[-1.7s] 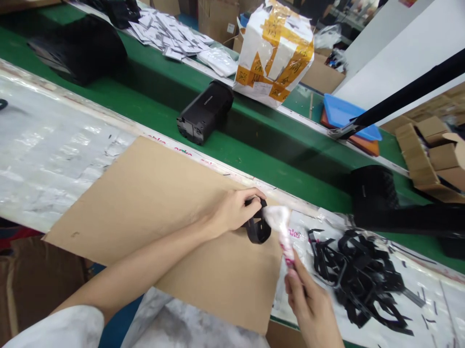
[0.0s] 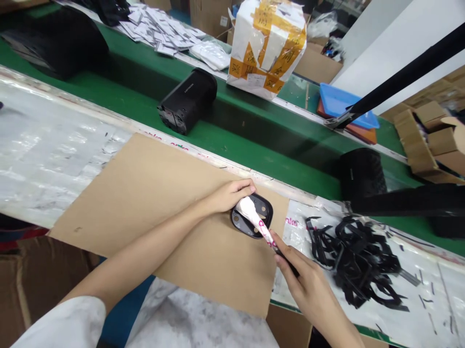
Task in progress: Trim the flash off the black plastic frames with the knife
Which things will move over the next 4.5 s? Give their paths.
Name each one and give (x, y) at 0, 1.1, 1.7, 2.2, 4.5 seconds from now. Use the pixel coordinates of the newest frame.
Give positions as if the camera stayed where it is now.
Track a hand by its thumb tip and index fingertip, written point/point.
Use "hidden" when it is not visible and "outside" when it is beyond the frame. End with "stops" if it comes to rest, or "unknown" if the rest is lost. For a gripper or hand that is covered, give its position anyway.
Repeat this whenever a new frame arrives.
black plastic frame with handle: (253, 216) (253, 188) (249, 191) (264, 209) (258, 191)
hammer wrapped in white tape: (270, 240) (282, 237) (277, 231) hidden hidden
left hand: (258, 187)/(253, 197) (249, 206)/(257, 170) (247, 181)/(242, 175) (262, 212)/(252, 202) (253, 177)/(248, 181)
right hand: (279, 256)/(271, 231) (292, 251)/(284, 228) (283, 243)/(278, 223) unknown

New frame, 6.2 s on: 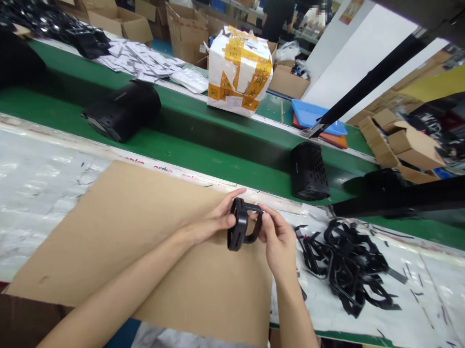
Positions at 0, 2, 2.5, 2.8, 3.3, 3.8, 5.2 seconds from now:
black plastic frame with handle: (242, 223) (251, 219) (252, 217) (251, 216) (228, 202) (231, 214) (229, 213)
hammer wrapped in white tape: hidden (277, 251) (277, 251) (277, 251) (271, 242) (282, 251) (296, 246)
left hand: (236, 217)/(248, 193) (237, 199)/(236, 206) (234, 195)/(230, 209) (234, 195)/(231, 208) (220, 181)/(213, 201) (229, 192)/(213, 207) (231, 189)/(217, 206)

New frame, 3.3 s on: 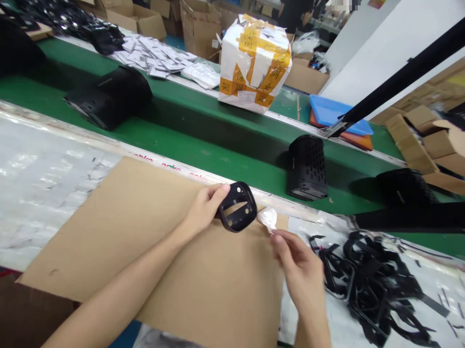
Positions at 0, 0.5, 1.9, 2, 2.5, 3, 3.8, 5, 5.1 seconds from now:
black plastic frame with handle: (237, 207) (239, 221) (237, 219) (237, 220) (236, 219) (236, 220) (235, 225) (241, 254) (240, 256)
hammer wrapped in white tape: (282, 253) (293, 264) (310, 261) (306, 258) (293, 259) (298, 263) (288, 275) (293, 304) (295, 303)
left hand: (229, 184)/(221, 205) (238, 196)/(220, 211) (240, 193)/(224, 210) (241, 192)/(224, 210) (240, 191)/(223, 210) (241, 192)/(223, 210) (240, 195)/(220, 213) (252, 221)/(225, 232) (254, 225)/(226, 234)
right hand: (273, 235)/(268, 233) (292, 267)/(285, 275) (302, 267)/(309, 248) (295, 267)/(302, 247) (287, 267)/(291, 247) (289, 272)/(296, 248) (282, 278)/(291, 258) (302, 332)/(289, 334) (303, 330)/(292, 337)

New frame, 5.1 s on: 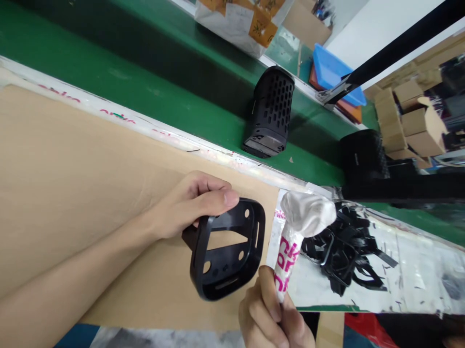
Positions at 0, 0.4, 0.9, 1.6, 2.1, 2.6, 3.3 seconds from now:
black plastic frame with handle: (227, 247) (223, 271) (225, 270) (227, 255) (243, 228) (240, 221) (258, 243)
hammer wrapped in white tape: (283, 278) (272, 265) (275, 270) (278, 269) (295, 239) (285, 243) (290, 207)
left hand: (249, 202)/(205, 215) (254, 209)/(202, 221) (256, 208)/(207, 221) (243, 190)/(213, 213) (239, 189)/(221, 209) (237, 186)/(232, 204) (259, 223)/(252, 239)
right hand: (301, 319)/(282, 319) (272, 283)/(262, 278) (270, 293)/(262, 293) (271, 290)/(261, 289) (277, 250)/(276, 257) (272, 252)/(267, 241) (278, 213)/(271, 214)

